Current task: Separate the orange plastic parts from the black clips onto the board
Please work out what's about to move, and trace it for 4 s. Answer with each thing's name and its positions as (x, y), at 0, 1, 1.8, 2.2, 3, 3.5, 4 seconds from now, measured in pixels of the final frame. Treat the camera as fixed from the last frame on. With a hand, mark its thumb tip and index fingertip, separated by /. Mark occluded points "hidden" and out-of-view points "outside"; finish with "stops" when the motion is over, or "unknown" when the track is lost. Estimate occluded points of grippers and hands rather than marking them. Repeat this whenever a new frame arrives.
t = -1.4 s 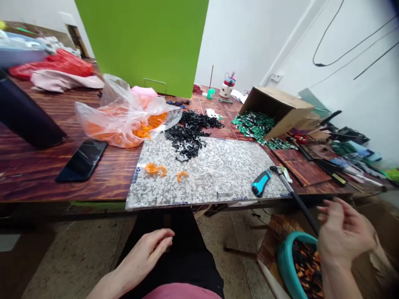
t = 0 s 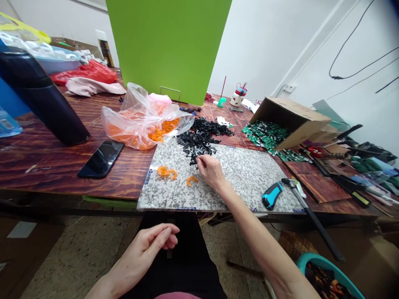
black plastic clip: (196, 159) (171, 201) (171, 203) (170, 206) (171, 209) stops
left hand: (171, 229)/(180, 230) (165, 199)/(172, 200) (165, 205)/(176, 200) (167, 210)/(177, 208) (168, 213)/(178, 214) (169, 214)/(178, 212) (168, 212)/(177, 209)
right hand: (197, 161)/(195, 164) (237, 176)/(236, 179) (175, 217)/(171, 220) (173, 218)/(169, 224) (172, 222)/(169, 226) (172, 222)/(169, 227) (170, 221)/(170, 221)

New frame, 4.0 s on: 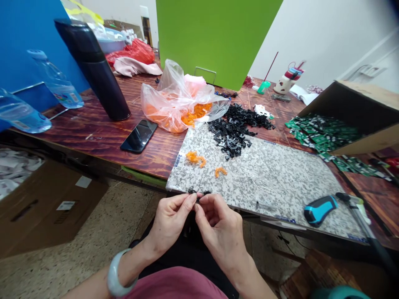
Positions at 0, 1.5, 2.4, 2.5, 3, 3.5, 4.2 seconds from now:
black plastic clip: (199, 195) (194, 213) (193, 210) (194, 208) (202, 199) (200, 207) (204, 209)
left hand: (197, 197)/(205, 197) (189, 210)/(195, 215) (191, 206)/(197, 212) (192, 203)/(198, 208) (196, 206)/(202, 208) (200, 214)/(202, 225) (199, 210)/(201, 223)
right hand: (198, 207)/(198, 207) (199, 224)/(201, 217) (199, 218)/(197, 214) (200, 214)/(199, 211) (206, 204)/(206, 197) (204, 203)/(202, 210) (207, 200)/(205, 215)

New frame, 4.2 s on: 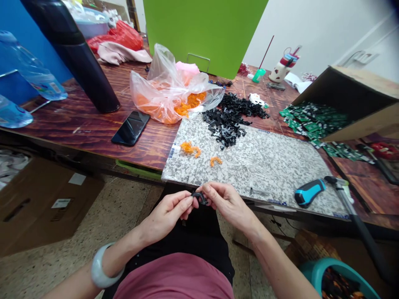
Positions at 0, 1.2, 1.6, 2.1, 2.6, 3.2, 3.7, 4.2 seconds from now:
black plastic clip: (199, 197) (180, 183) (182, 183) (187, 181) (188, 185) (190, 188) (192, 196) (190, 202)
orange curved plastic part: (215, 160) (213, 161) (215, 170) (211, 172) (189, 185) (190, 189) (189, 201) (185, 205)
left hand: (193, 198)/(197, 210) (177, 185)/(183, 192) (180, 185)/(185, 192) (180, 182)/(190, 192) (187, 191)/(194, 197) (186, 194)/(192, 200) (187, 205)/(193, 213) (185, 208)/(187, 219)
right hand: (201, 188)/(200, 202) (217, 160)/(217, 161) (216, 169)/(217, 168) (216, 172)/(215, 174) (199, 188)/(196, 189) (197, 192)/(196, 188) (193, 201)/(191, 200) (189, 208)/(190, 205)

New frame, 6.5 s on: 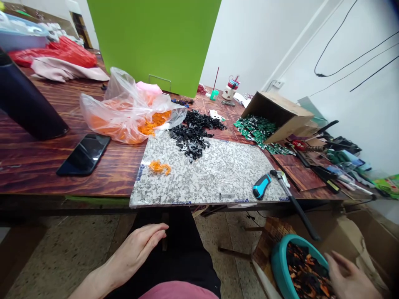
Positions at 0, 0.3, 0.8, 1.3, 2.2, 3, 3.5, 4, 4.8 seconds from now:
black plastic clip: hidden hidden (209, 142) (181, 203) (168, 202) (167, 204) (164, 202) (163, 207) (163, 231)
left hand: (163, 231)/(171, 227) (166, 234)/(176, 230) (154, 234)/(165, 229) (174, 200)/(183, 205) (161, 198)/(166, 203) (163, 205)/(166, 203) (163, 206)/(164, 205) (162, 212)/(165, 215) (166, 225)/(166, 239)
right hand: (326, 252)/(326, 254) (242, 168)/(240, 165) (207, 142)/(209, 147) (191, 194)/(188, 201) (212, 181)/(213, 183) (167, 214)/(167, 220) (165, 216)/(162, 220) (168, 212)/(174, 219) (165, 234)/(176, 227)

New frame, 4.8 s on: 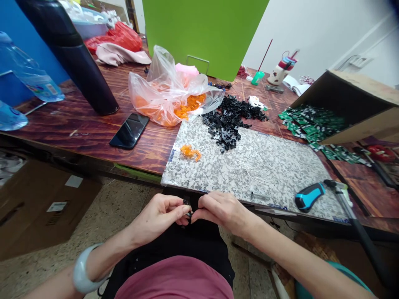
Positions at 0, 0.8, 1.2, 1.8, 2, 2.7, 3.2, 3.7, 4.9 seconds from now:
black plastic clip: (190, 213) (191, 200) (192, 198) (193, 192) (191, 192) (191, 190) (191, 192) (184, 198) (183, 201)
left hand: (193, 208)/(192, 221) (191, 200)/(194, 204) (190, 199)/(197, 200) (188, 193)/(194, 193) (189, 191)/(195, 191) (188, 192)/(194, 199) (190, 194)/(195, 198) (189, 202)/(190, 219) (185, 199)/(189, 202)
right hand: (192, 217)/(202, 213) (194, 207)/(197, 199) (194, 204)/(193, 195) (195, 198)/(194, 187) (196, 198)/(192, 188) (192, 201)/(188, 204) (193, 202)/(188, 208) (193, 204)/(197, 204) (189, 205)/(188, 204)

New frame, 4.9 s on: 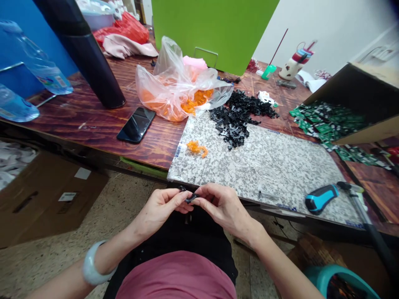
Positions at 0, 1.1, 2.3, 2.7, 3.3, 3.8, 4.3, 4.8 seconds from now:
black plastic clip: (189, 196) (188, 213) (175, 186) (180, 185) (181, 185) (190, 188) (196, 191) (198, 193)
orange curved plastic part: (203, 150) (203, 150) (203, 152) (218, 153) (216, 170) (202, 190) (196, 192) (196, 196)
left hand: (191, 195)/(195, 198) (188, 219)/(193, 224) (171, 184)/(177, 196) (175, 184)/(181, 194) (181, 188)/(185, 197) (184, 187)/(192, 198) (195, 199)/(200, 205) (191, 202)/(197, 210)
right hand: (195, 201)/(194, 200) (194, 208)/(192, 206) (207, 155)/(202, 155) (220, 150)/(216, 153) (221, 167)/(226, 173) (209, 189)/(211, 190) (205, 196)/(205, 199) (202, 200)/(203, 195)

